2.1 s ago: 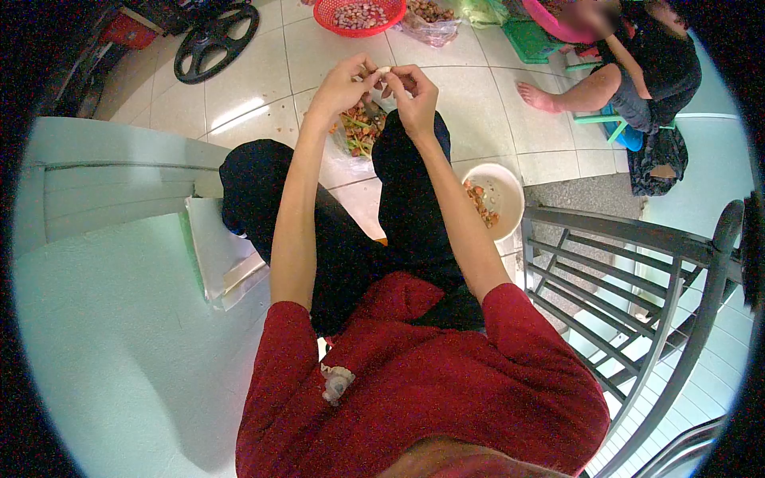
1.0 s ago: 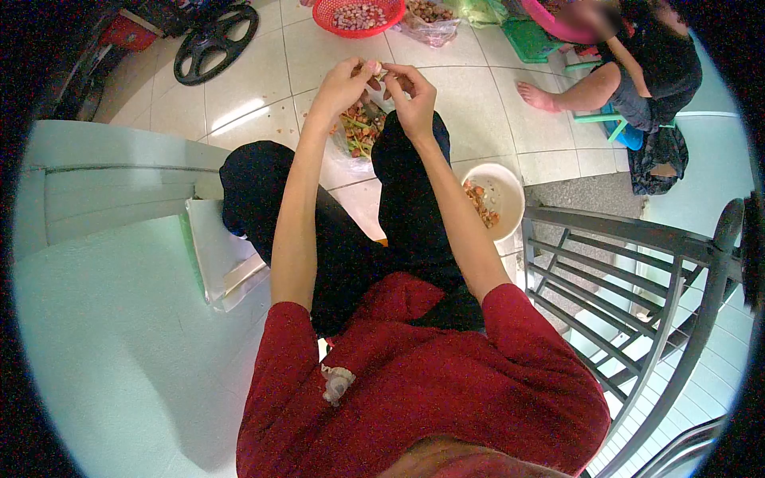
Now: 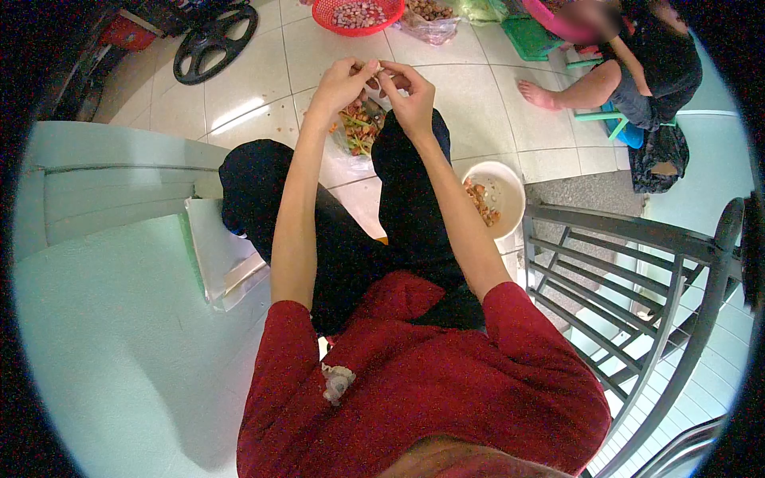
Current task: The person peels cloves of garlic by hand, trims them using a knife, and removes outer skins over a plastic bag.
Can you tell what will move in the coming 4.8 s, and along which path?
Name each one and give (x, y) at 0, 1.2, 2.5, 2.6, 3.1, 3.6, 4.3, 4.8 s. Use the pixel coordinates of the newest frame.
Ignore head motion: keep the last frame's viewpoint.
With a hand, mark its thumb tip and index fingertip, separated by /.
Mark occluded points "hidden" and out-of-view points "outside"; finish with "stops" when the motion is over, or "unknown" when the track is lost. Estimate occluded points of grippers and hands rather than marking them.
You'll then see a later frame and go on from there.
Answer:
pale garlic clove: (378, 69) (377, 70) (372, 70) (372, 69) (350, 56) (337, 43) (351, 61) (345, 65)
left hand: (380, 61)/(372, 76) (378, 61)/(372, 77) (371, 59)/(363, 69) (368, 61)/(365, 72) (344, 51)/(348, 67) (328, 39)/(342, 44) (342, 54)/(355, 65) (343, 57)/(351, 63)
right hand: (380, 77)/(381, 65) (379, 75)/(381, 69) (381, 75)/(381, 65) (381, 75)/(382, 64) (375, 72)/(375, 65) (348, 79)/(351, 70) (358, 63)/(358, 60) (357, 59)/(358, 55)

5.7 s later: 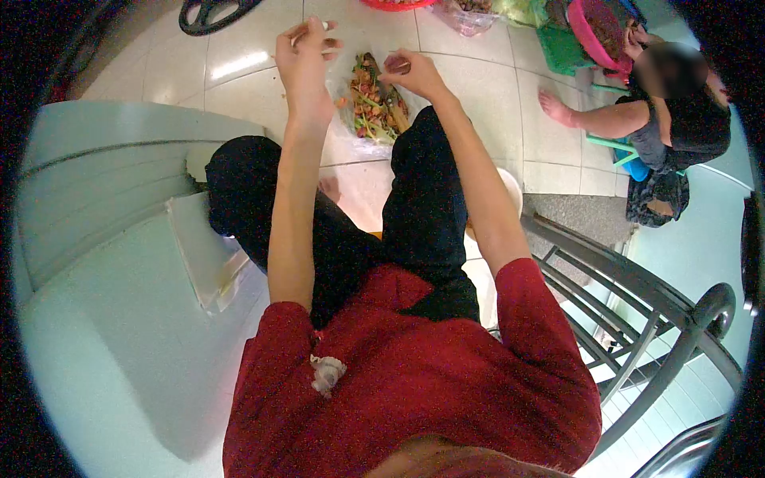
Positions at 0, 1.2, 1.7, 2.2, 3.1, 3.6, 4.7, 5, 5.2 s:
left hand: (316, 20)/(315, 24) (351, 52)/(339, 59) (355, 51)/(346, 53) (412, 116)/(394, 86) (519, 110)/(523, 95) (386, 116)/(382, 108) (333, 150)/(331, 151) stops
right hand: (383, 73)/(392, 60) outside (415, 84)/(408, 68) (455, 95)/(449, 87) (409, 120)/(410, 118) (376, 116)/(373, 110) (370, 126)/(374, 114) (371, 134)/(375, 117) (370, 132)/(377, 116)

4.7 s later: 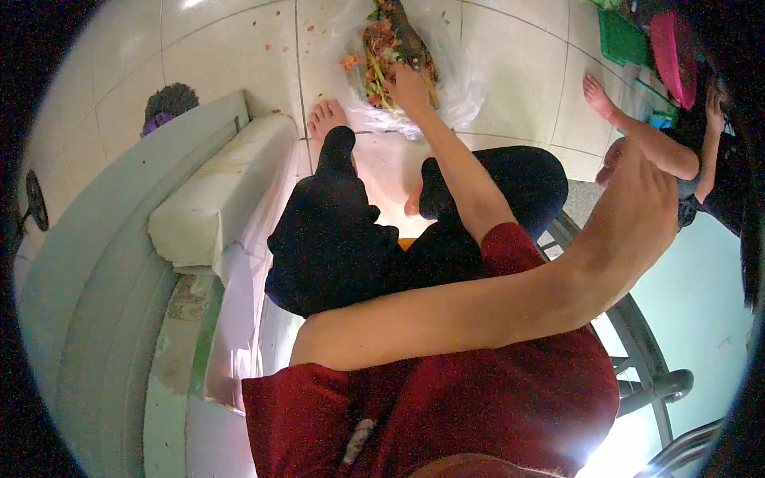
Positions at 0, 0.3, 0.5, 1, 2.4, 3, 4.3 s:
garlic clove with orange-brown skin: hidden hidden hidden hidden (390, 60) (625, 116) (638, 144)
left hand: (331, 106)/(329, 106) (334, 109)/(329, 105) (334, 108)/(329, 103) (325, 110)/(319, 107) (337, 104)/(330, 98) (628, 133)/(650, 104) (620, 164)/(615, 116)
right hand: (384, 84)/(390, 68) (384, 93)/(391, 72) (383, 93)/(395, 72) (374, 97)/(400, 69) (380, 65)/(391, 61) (588, 105)/(630, 93) (633, 153)/(674, 137)

